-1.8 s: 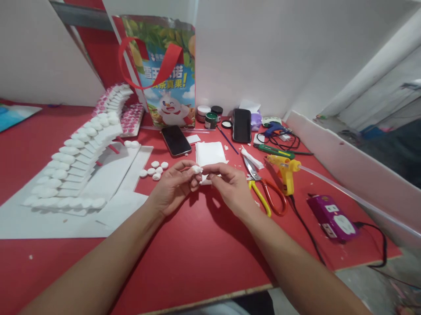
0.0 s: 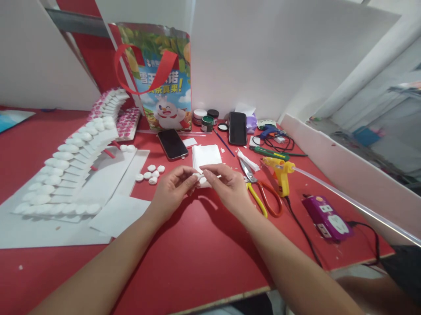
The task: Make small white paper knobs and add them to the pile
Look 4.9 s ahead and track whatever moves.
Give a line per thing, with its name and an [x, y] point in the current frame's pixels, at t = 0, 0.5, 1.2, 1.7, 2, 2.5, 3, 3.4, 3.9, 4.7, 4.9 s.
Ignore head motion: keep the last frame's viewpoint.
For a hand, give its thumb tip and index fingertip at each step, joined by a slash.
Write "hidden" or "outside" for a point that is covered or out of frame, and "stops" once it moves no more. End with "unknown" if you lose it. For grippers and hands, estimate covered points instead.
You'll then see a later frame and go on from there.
scissors with yellow and red handles: [258, 187] [258, 187] [258, 187] [258, 187] [258, 187] [258, 187] [258, 187] [254, 188] [259, 202] [224, 209] [224, 210]
left hand: [201, 175]/[199, 177] [200, 174]/[196, 176] [198, 173]/[195, 175] [199, 174]/[196, 176] [201, 177]/[201, 175] [205, 180]/[203, 175] [202, 177]/[200, 172] [201, 178]/[199, 171] [201, 178]/[197, 171] [206, 184]/[204, 179] [207, 185]/[205, 182]
right hand: [205, 172]/[201, 172] [208, 169]/[210, 183] [211, 163]/[209, 179] [204, 166]/[204, 176] [205, 165]/[202, 177] [200, 174]/[203, 175] [255, 191]/[255, 190] [257, 199]/[260, 192] [244, 211]/[251, 190] [211, 227]/[223, 192] [212, 225]/[222, 193]

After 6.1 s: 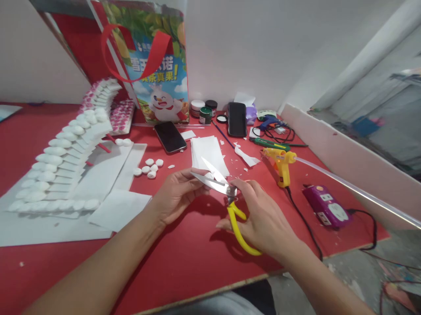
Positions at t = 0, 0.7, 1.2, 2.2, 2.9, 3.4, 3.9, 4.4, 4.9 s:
small white paper knob: [209, 176] [209, 176] [206, 178] [201, 172] [201, 172] [204, 175] [205, 174] [202, 174] [205, 171]
scissors with yellow and red handles: [233, 203] [232, 202] [234, 203] [231, 197] [228, 200] [248, 194] [250, 180] [250, 192] [250, 192]
left hand: [209, 180]/[206, 173] [207, 180]/[206, 173] [209, 180]/[208, 178] [205, 174]/[199, 168] [204, 175]/[201, 170] [205, 177]/[204, 171] [206, 176]/[205, 167] [204, 176]/[203, 164] [206, 178]/[206, 171]
right hand: [216, 222]/[230, 185] [217, 213]/[231, 184] [223, 207]/[232, 189] [214, 206]/[227, 185] [211, 209]/[224, 190] [232, 193]/[240, 189] [251, 182]/[256, 177] [214, 171]/[219, 180] [201, 173]/[216, 178]

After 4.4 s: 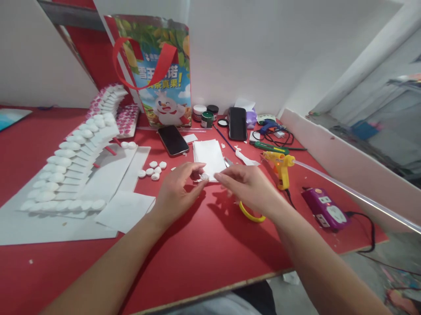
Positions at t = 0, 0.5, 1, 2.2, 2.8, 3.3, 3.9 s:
left hand: [206, 178]/[205, 167] [208, 181]/[208, 174] [206, 180]/[205, 178] [206, 182]/[208, 184] [212, 184]/[211, 175] [208, 175]/[206, 177] [205, 170]/[201, 179]
right hand: [216, 175]/[221, 183] [204, 176]/[218, 181] [208, 170]/[211, 184] [201, 177]/[210, 187] [204, 171]/[213, 182] [210, 159]/[212, 183] [211, 176]/[199, 176]

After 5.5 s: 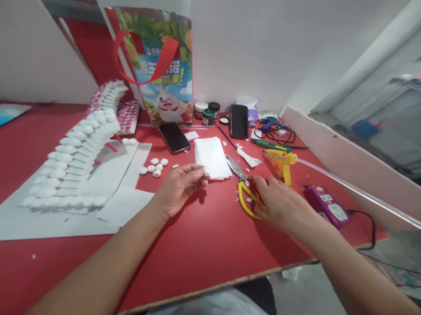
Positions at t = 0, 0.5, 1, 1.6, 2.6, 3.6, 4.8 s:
scissors with yellow and red handles: [245, 185] [256, 188] [236, 198] [235, 199] [242, 195] [251, 197] [251, 197]
left hand: [207, 170]/[207, 173] [204, 166]/[204, 171] [208, 173]/[208, 175] [210, 178]/[210, 174] [210, 173]/[211, 174] [209, 177]/[210, 173] [209, 179]/[211, 178]
right hand: [256, 199]/[256, 187] [259, 198]/[253, 183] [228, 210]/[236, 185] [226, 211]/[234, 186] [238, 197]/[243, 186] [210, 170]/[210, 181] [203, 175]/[213, 182]

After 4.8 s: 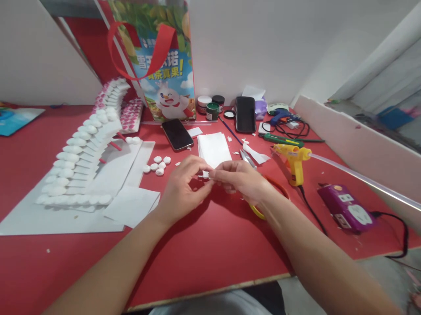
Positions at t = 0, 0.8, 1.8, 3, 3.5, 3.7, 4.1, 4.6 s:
small white paper knob: [207, 174] [150, 177] stops
small white paper scrap: hidden hidden hidden [215, 171] [235, 168] [246, 147] hidden hidden
left hand: [212, 178]/[214, 176] [152, 176]/[151, 178] [199, 160]/[194, 167] [209, 166]/[208, 173] [211, 173]/[225, 162] [199, 163]/[207, 150] [191, 158]/[196, 147] [191, 157]/[193, 147]
right hand: [205, 174]/[216, 181] [216, 158]/[219, 170] [226, 161]/[214, 159] [214, 160]/[214, 167] [232, 166]/[239, 168] [248, 150]/[243, 148] [214, 179]/[215, 173] [216, 168]/[228, 168]

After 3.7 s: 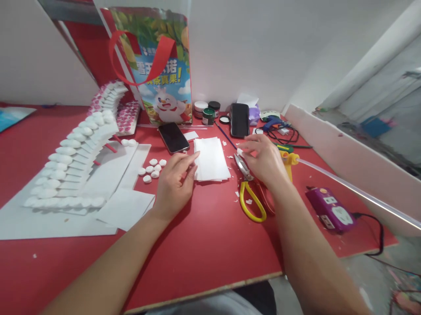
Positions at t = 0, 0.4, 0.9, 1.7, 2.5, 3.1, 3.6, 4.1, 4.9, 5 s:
white tissue paper sheet: [212, 158] [212, 158] [207, 156] [208, 162] [213, 181] [217, 183] [217, 183] [217, 182] [224, 196] [228, 198]
left hand: [195, 165]/[203, 154] [187, 161]/[192, 151] [188, 160]/[189, 151] [197, 158]/[195, 150] [199, 166]/[198, 165] [194, 166]/[200, 164] [205, 175]/[199, 168] [201, 169]/[196, 168] [200, 176]/[202, 174] [204, 180]/[206, 175]
right hand: [242, 155]/[237, 153] [209, 182]/[210, 176] [211, 171]/[223, 171] [235, 144]/[233, 150] [214, 168]/[208, 159] [221, 166]/[216, 165] [207, 178]/[215, 176] [211, 176]/[213, 170] [227, 149]/[220, 165] [213, 155]/[208, 172]

